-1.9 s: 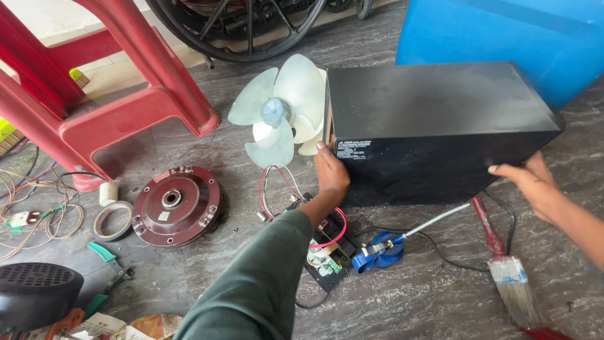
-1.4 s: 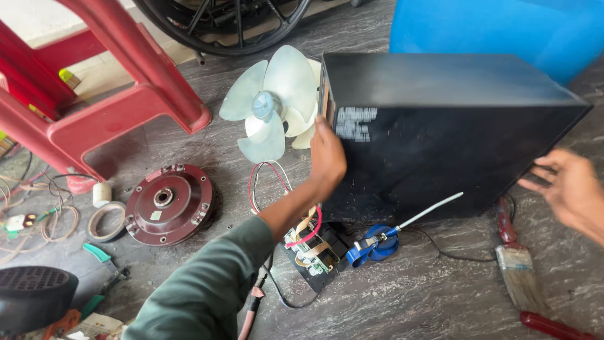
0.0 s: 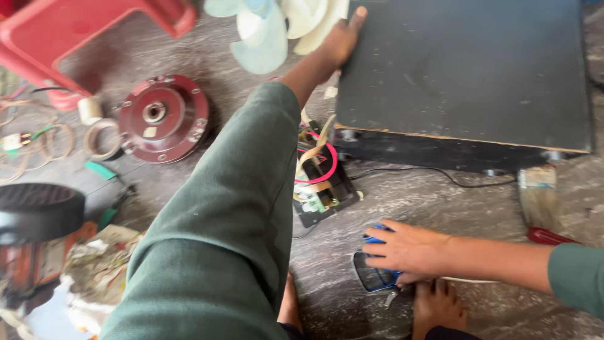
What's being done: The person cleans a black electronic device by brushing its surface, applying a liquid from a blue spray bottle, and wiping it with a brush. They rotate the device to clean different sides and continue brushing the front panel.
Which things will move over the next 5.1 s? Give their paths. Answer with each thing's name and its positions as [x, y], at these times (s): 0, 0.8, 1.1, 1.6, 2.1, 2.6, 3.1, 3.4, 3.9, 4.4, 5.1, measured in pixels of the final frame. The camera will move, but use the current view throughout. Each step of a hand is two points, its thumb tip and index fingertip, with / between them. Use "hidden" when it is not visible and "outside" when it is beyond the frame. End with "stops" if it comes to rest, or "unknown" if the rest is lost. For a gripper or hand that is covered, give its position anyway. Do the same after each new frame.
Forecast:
black box-shaped speaker device: [464, 80] [459, 67] stops
blue pump oil can with long spout: [380, 257] [441, 181] [444, 180] [431, 165] [430, 162] [414, 182] [412, 192] [515, 75] [492, 23] [481, 23] [481, 23]
circuit board panel with wires: [319, 181] [305, 174] [295, 161] [302, 164] stops
left hand: [365, 2]/[350, 18] [302, 121]/[288, 114] [291, 116]/[274, 105] [351, 30]/[340, 21] [361, 28]/[340, 13] [367, 48]/[347, 26] [363, 53]/[350, 23] [357, 57]/[347, 23] [360, 56]/[347, 26] [412, 70]/[402, 23] [396, 54]/[394, 30]
right hand: [399, 289]/[365, 259] [405, 218]/[391, 187] [414, 221]/[390, 205] [416, 211]/[409, 193] [461, 139]/[462, 144] [458, 184]/[455, 145] [437, 177]/[451, 194] outside [564, 9]/[548, 41] [543, 0]/[544, 30] outside/[525, 45]

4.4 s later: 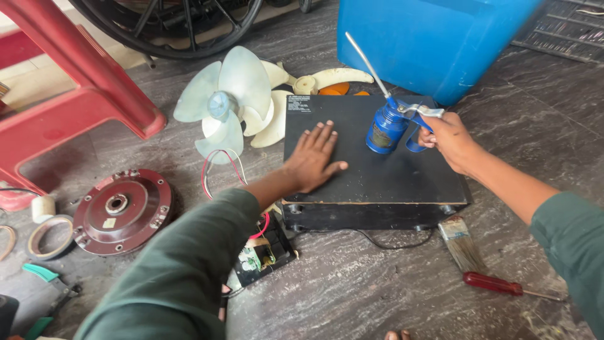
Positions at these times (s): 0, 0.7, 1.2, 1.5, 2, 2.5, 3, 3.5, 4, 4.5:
blue pump oil can with long spout: [388, 128] [385, 130] [384, 129] [382, 128] [380, 128] [376, 126] [371, 128] stops
left hand: [346, 163]/[333, 129] [332, 151]/[328, 135] [333, 153]/[325, 139] [331, 154]/[324, 139] [335, 132]/[328, 111] [354, 53]/[335, 33] [346, 55]/[328, 35] [350, 57]/[326, 37] [353, 65]/[327, 36] [350, 64]/[329, 35]
right hand: [422, 114]/[429, 132] [440, 101]/[417, 143] [424, 109]/[419, 136] [422, 109]/[414, 133] [420, 114]/[415, 135] [417, 105]/[418, 131] [412, 107]/[412, 128] [411, 106]/[412, 130] [413, 110]/[409, 125] [413, 111]/[411, 127]

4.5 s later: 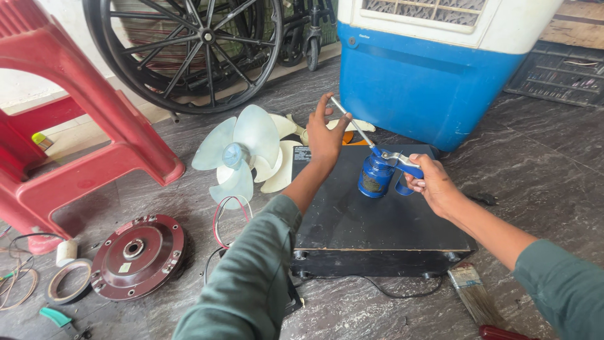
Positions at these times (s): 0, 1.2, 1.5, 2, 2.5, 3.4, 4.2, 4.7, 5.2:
left hand: [351, 117]/[331, 92] [349, 121]/[331, 98] [350, 123]/[331, 101] [348, 119]/[328, 98] [348, 114]/[330, 92] [349, 114]/[331, 91] [348, 115]/[329, 93] [349, 115]/[329, 94] [329, 126]/[329, 92]
right hand: [413, 157]/[413, 172] [405, 148]/[410, 183] [410, 149]/[411, 187] [409, 147]/[410, 177] [400, 130]/[396, 166] [405, 138]/[406, 164] [408, 139]/[406, 161] [408, 138]/[404, 163] [406, 133]/[407, 156]

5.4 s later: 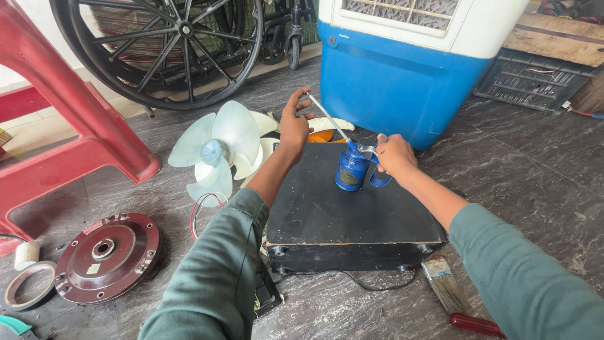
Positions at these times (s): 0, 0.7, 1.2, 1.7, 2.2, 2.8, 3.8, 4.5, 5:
left hand: [302, 126]/[309, 90] [303, 118]/[307, 90] [306, 119]/[307, 91] [318, 106]/[309, 88] [320, 99]/[309, 92] [316, 104]/[306, 97] [305, 105]/[302, 95] [289, 122]/[301, 92] [289, 120]/[299, 92]
right hand: [380, 135]/[381, 161] [386, 132]/[385, 162] [388, 134]/[388, 162] [388, 137]/[387, 165] [377, 125]/[386, 160] [385, 133]/[387, 160] [385, 128]/[384, 155] [380, 122]/[381, 158] [381, 121]/[382, 157]

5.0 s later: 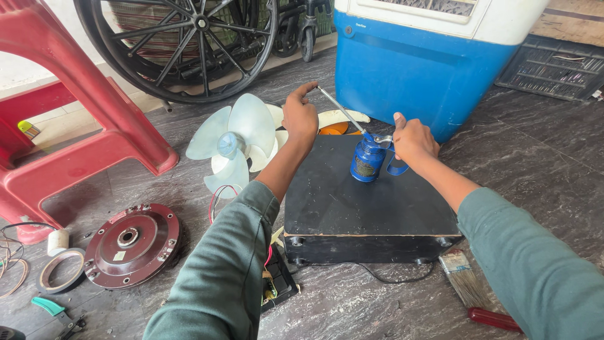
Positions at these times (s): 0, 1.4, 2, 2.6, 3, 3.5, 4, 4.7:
blue pump oil can with long spout: [368, 160] [367, 161] [378, 156] [394, 150] stops
left hand: [303, 113]/[314, 84] [335, 183]/[331, 168] [320, 184]/[315, 164] [336, 193]/[328, 169] [326, 185]/[326, 166] [317, 177]/[307, 162] [299, 171]/[290, 160] [310, 184]/[311, 154]
right hand: [398, 112]/[399, 150] [399, 114]/[400, 149] [414, 108]/[413, 143] [365, 162]/[361, 145] [337, 177]/[343, 151] [324, 191]/[319, 168] [331, 202]/[317, 177] [320, 197]/[316, 172]

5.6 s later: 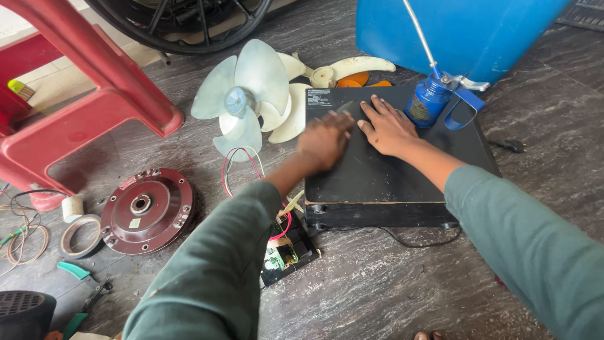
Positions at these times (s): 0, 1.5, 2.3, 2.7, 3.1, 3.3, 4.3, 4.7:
paintbrush with red handle: [484, 231] [484, 231] [484, 231] [484, 231] [487, 240] [494, 255] [346, 124] [358, 128]
screwdriver with red handle: [521, 282] [521, 282] [521, 282] [521, 282] [521, 282] [527, 308] [540, 308] [540, 308]
left hand: [346, 137]/[348, 117] [303, 105]/[306, 109] [395, 178]/[397, 172] [466, 200]/[467, 188] [440, 170]/[434, 158] [398, 162]/[393, 151] [292, 115]/[296, 117] [285, 109]/[293, 117]
right hand: [360, 125]/[364, 105] [335, 161]/[328, 130] [442, 165]/[443, 150] [486, 205]/[501, 196] [445, 239]/[455, 218] [463, 254]/[477, 245] [338, 122]/[337, 110] [355, 128]/[348, 123]

